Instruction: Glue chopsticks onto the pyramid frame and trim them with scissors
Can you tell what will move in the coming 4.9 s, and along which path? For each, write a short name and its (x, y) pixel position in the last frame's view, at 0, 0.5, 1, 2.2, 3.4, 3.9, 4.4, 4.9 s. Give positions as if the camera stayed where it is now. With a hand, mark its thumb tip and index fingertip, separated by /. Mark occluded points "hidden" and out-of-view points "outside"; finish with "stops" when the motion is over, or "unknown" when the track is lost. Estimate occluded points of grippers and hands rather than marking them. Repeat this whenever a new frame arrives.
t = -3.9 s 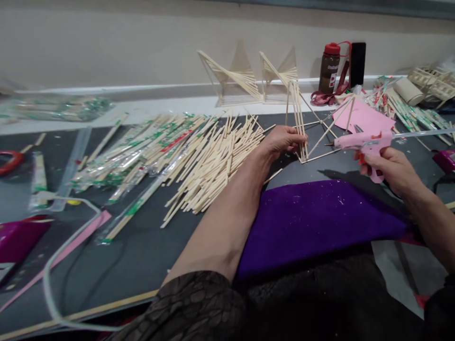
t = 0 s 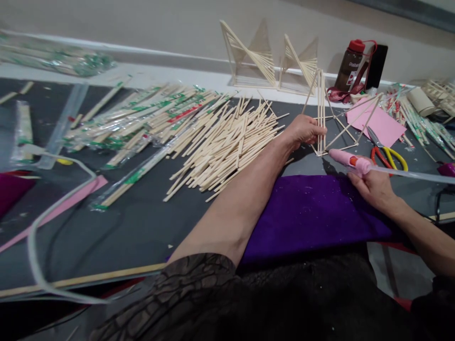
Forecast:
pink hot glue gun: (356, 163) (358, 157) (356, 158) (356, 155) hidden (400, 135) stops
right hand: (349, 173)/(347, 164) (350, 168)/(346, 165) (349, 169)/(349, 170) (350, 168)/(353, 175) unknown

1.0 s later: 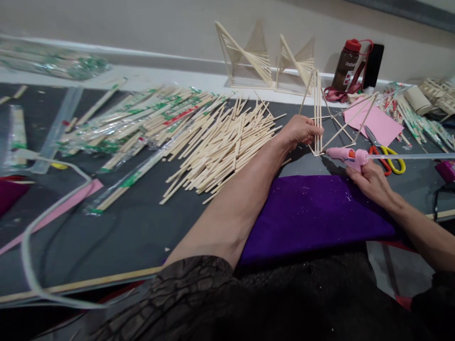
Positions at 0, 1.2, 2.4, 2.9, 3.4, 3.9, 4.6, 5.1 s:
pink hot glue gun: (354, 157) (354, 154) hidden (397, 134) stops

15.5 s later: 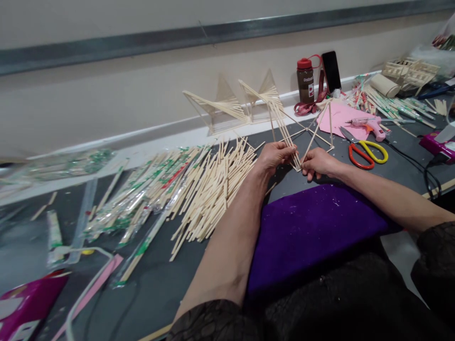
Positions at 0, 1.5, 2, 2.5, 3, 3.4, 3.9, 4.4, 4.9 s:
chopstick pyramid frame: (305, 135) (305, 137) (304, 134) (304, 133) (304, 133) (302, 133) (301, 137) (304, 139) (301, 146)
left hand: (299, 149)/(296, 151) (298, 150)/(296, 149) (292, 143)/(288, 145) (266, 110)/(260, 109) (268, 114)/(262, 105) (271, 116)/(267, 113) (272, 112)/(272, 113) (278, 111)/(276, 114) (281, 116)/(281, 118)
right hand: (301, 169)/(300, 169) (305, 167)/(300, 168) (311, 159)/(311, 164) (320, 108)/(323, 116) (320, 81)/(322, 92) (309, 83)/(314, 101) (306, 112)/(315, 115) (300, 93)/(305, 103) (289, 115)/(289, 117)

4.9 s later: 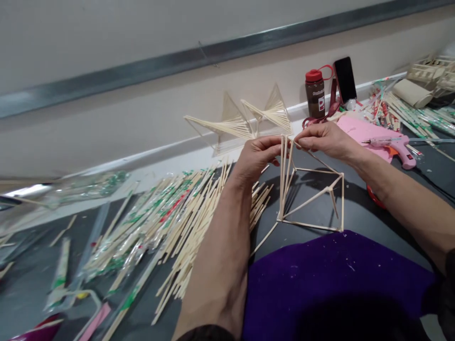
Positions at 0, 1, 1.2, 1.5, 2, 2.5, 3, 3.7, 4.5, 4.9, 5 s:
left hand: (288, 146)/(288, 146) (286, 138)/(284, 135) (285, 138)/(285, 135) (286, 139)/(285, 135) (287, 137)/(287, 134) (287, 138)/(286, 133) (288, 138)/(287, 134) (287, 137)/(289, 132) (289, 146)/(290, 137) stops
right hand: (297, 144)/(296, 147) (284, 142)/(291, 148) (285, 142)/(292, 149) (286, 142)/(293, 149) (287, 142)/(293, 151) (285, 141)/(291, 152) (286, 140)/(292, 152) (286, 136)/(293, 153) stops

